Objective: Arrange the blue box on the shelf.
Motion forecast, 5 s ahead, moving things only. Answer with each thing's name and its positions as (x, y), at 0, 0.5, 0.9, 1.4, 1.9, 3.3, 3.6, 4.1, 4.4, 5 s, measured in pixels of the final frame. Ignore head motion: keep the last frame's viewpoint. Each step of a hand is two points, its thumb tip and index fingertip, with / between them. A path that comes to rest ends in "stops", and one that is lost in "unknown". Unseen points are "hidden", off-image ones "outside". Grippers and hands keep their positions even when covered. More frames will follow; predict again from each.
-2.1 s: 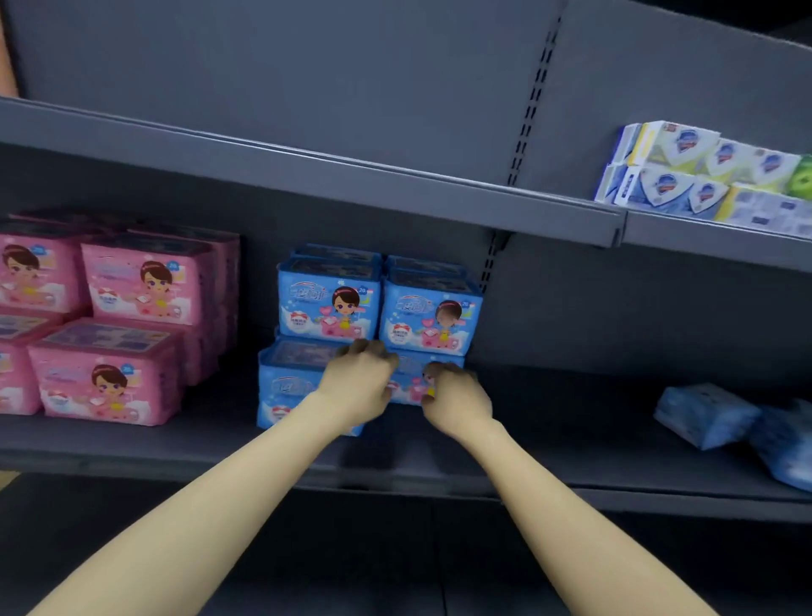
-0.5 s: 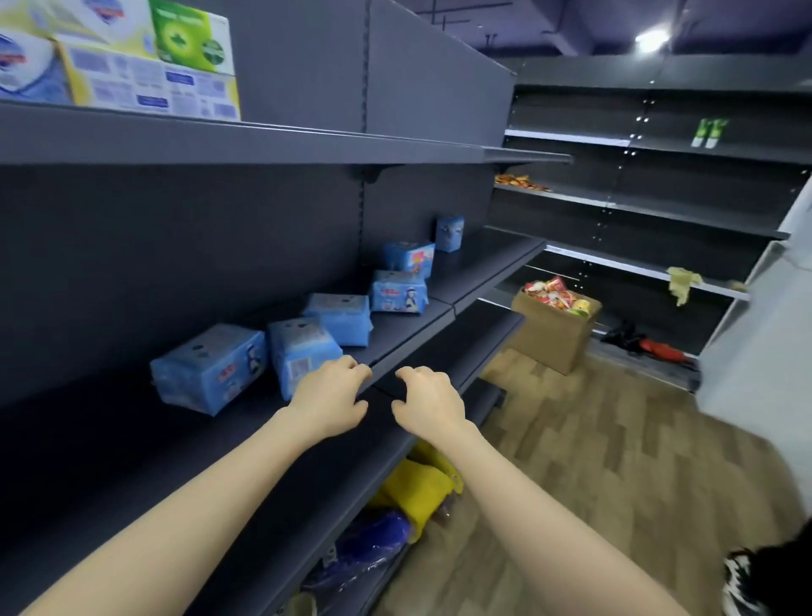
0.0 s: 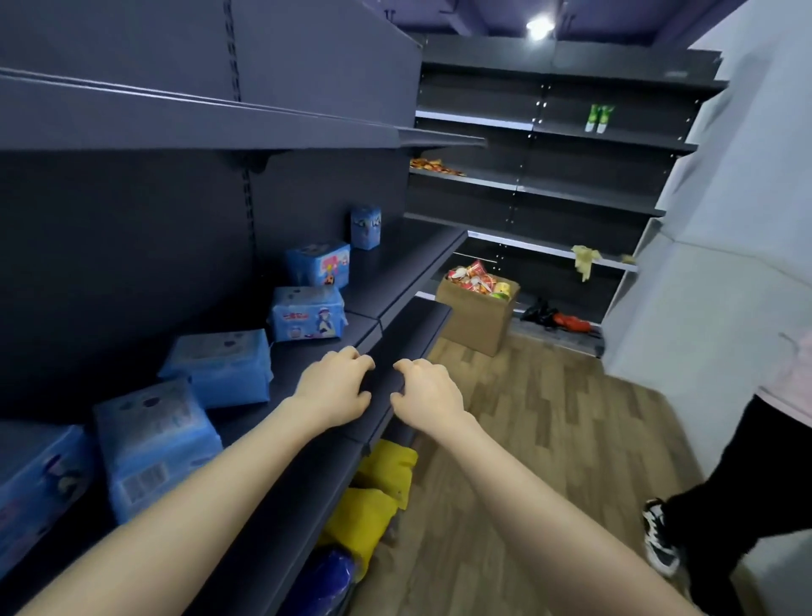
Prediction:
blue pack with cartoon girl: (318, 265) (318, 265) (318, 265) (318, 265) (329, 268) (330, 243) (337, 240) (351, 257) (356, 277) (358, 275)
left hand: (370, 384)/(375, 354) (382, 321)/(383, 305) (390, 299)/(388, 284) (369, 277)/(363, 265) (326, 263)/(311, 241) (331, 271)/(331, 226) (335, 285)/(356, 239) (342, 257)/(334, 227) (347, 275)/(323, 230) (355, 274)/(333, 249)
right hand: (396, 388)/(396, 360) (408, 332)/(409, 314) (408, 308)/(409, 295) (397, 283)/(387, 270) (353, 269)/(348, 251) (345, 233)/(338, 244) (349, 233)/(337, 247) (358, 265)/(360, 243) (372, 272)/(353, 248) (373, 271)/(370, 249)

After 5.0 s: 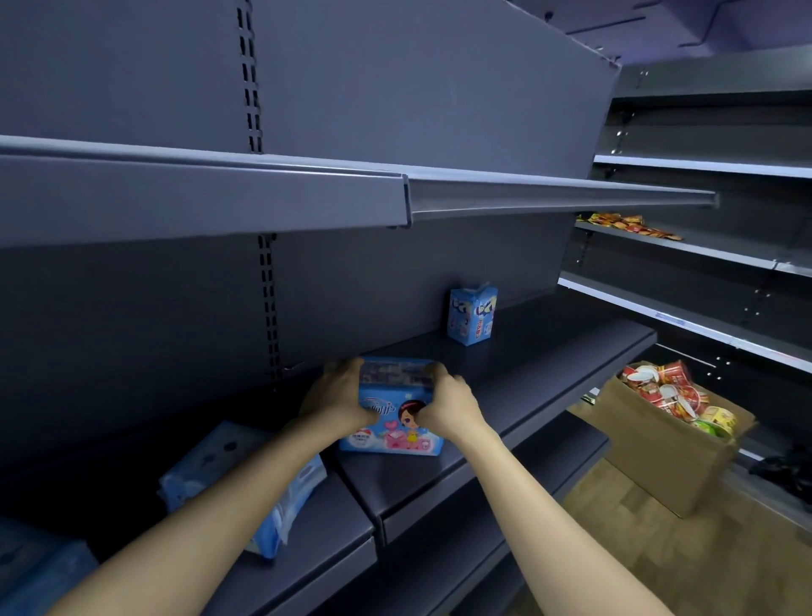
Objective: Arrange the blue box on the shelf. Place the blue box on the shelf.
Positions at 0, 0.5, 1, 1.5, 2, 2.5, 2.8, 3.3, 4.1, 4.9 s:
blue pack with cartoon girl: (393, 406) (403, 388) (341, 388) (27, 559) hidden hidden hidden hidden hidden hidden
left hand: (379, 410)/(362, 359) (388, 400)/(370, 348) (324, 401)/(294, 334) (24, 574)/outside unknown
right hand: (413, 411)/(426, 366) (413, 394)/(426, 353) (351, 396)/(369, 339) (81, 542)/(116, 420) unknown

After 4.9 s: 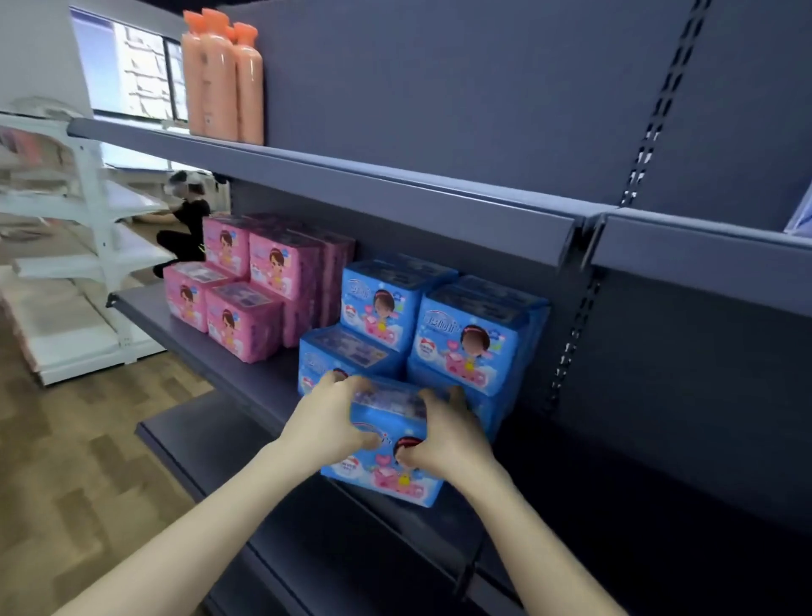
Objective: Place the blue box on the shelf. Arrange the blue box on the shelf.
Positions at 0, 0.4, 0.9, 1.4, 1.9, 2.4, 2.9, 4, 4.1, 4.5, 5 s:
blue pack with cartoon girl: (384, 441) (423, 438) (427, 431) (426, 429) (425, 429) (430, 430) (420, 422) stops
left hand: (382, 435)/(375, 379) (407, 427)/(419, 377) (395, 408)/(417, 382) (390, 403)/(410, 378) (391, 397)/(412, 369) (394, 400)/(415, 376) (475, 497)/(509, 482) outside outside outside outside
right hand: (397, 445)/(418, 394) (438, 447)/(451, 404) (426, 431)/(452, 392) (443, 439)/(458, 394) (443, 440)/(457, 397) (451, 439)/(471, 397) (496, 502)/(524, 458) outside outside outside outside

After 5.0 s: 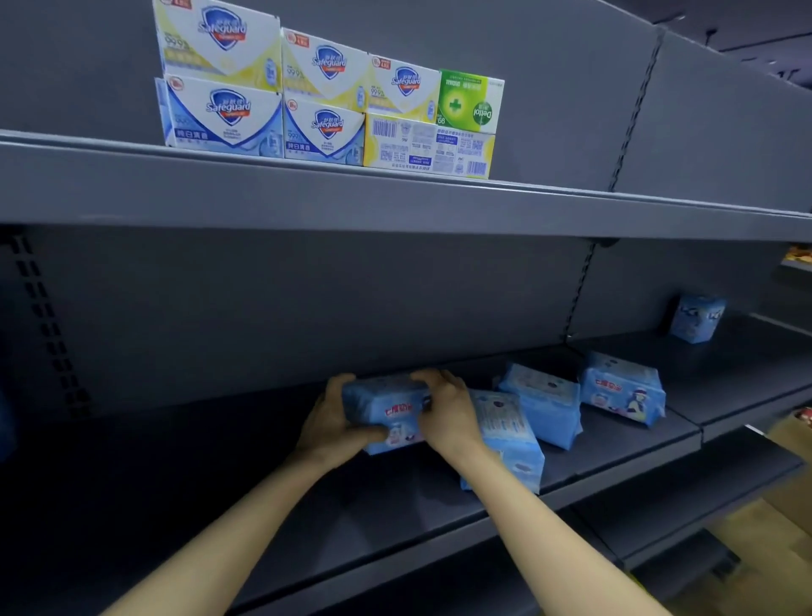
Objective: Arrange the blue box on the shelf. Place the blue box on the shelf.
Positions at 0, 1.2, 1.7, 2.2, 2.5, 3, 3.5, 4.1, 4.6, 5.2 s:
small light blue pack: (387, 411) (269, 458) (168, 452) (151, 412) (145, 398) (149, 396) (164, 396) (180, 397) stops
left hand: (391, 433)/(360, 381) (199, 413)/(226, 438) (85, 434)/(120, 444) (88, 397)/(111, 410) (87, 385)/(110, 395) (92, 386)/(114, 396) (110, 390)/(133, 395) (185, 381)/(191, 350) (334, 442)/(342, 404) (469, 431)/(472, 395)
right hand: (432, 406)/(412, 372) (297, 466)/(284, 407) (201, 464)/(185, 407) (181, 423)/(174, 374) (178, 403)/(172, 360) (185, 399)/(174, 359) (198, 397)/(184, 358) (219, 403)/(219, 369) (368, 451)/(386, 410) (504, 446)/(528, 412)

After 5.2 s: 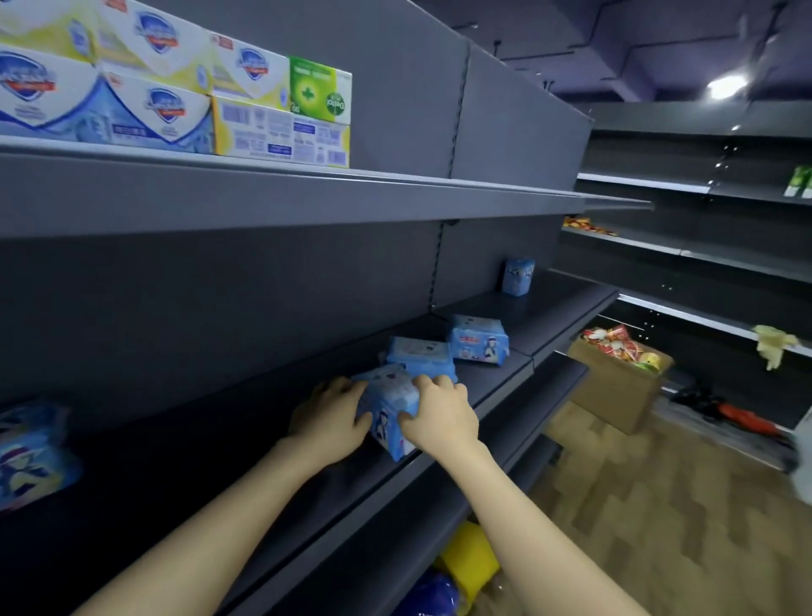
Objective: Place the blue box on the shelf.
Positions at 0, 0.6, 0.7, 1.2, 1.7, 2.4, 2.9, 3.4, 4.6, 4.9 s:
small light blue pack: (390, 406) (383, 412) (381, 410) (364, 390) (350, 409) (273, 426) (220, 449) (172, 451) outside outside
left hand: (370, 405)/(366, 373) (371, 399)/(367, 370) (368, 404)/(365, 369) (354, 427)/(336, 350) (345, 432)/(311, 351) (276, 445)/(235, 386) (223, 470)/(172, 415) (181, 463)/(130, 419) outside outside
right hand: (402, 408)/(416, 375) (376, 422)/(406, 383) (379, 418)/(405, 379) (389, 372)/(395, 375) (382, 370)/(377, 398) (304, 445)/(280, 376) (244, 470)/(217, 404) (191, 467)/(174, 405) outside outside

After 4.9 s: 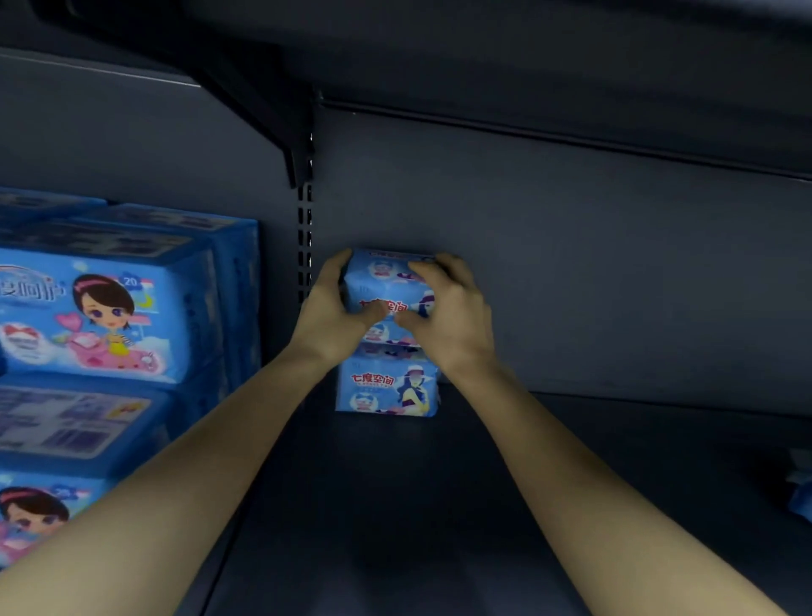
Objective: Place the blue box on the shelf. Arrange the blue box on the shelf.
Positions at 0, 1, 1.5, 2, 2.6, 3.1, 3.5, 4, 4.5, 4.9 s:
small light blue pack: (388, 297) (392, 311) (397, 314) (397, 314) hidden hidden hidden hidden hidden hidden
small light blue pack: (801, 489) (801, 489) (801, 489) (801, 489) (801, 489) (807, 497) (782, 494) outside outside outside
left hand: (386, 302)/(359, 247) (372, 305)/(358, 253) (511, 437)/(509, 376) (649, 539)/(648, 476) outside outside outside outside outside outside
right hand: (397, 311)/(410, 257) (409, 308)/(421, 257) (537, 449)/(556, 397) (707, 564)/(721, 516) outside outside outside outside outside outside

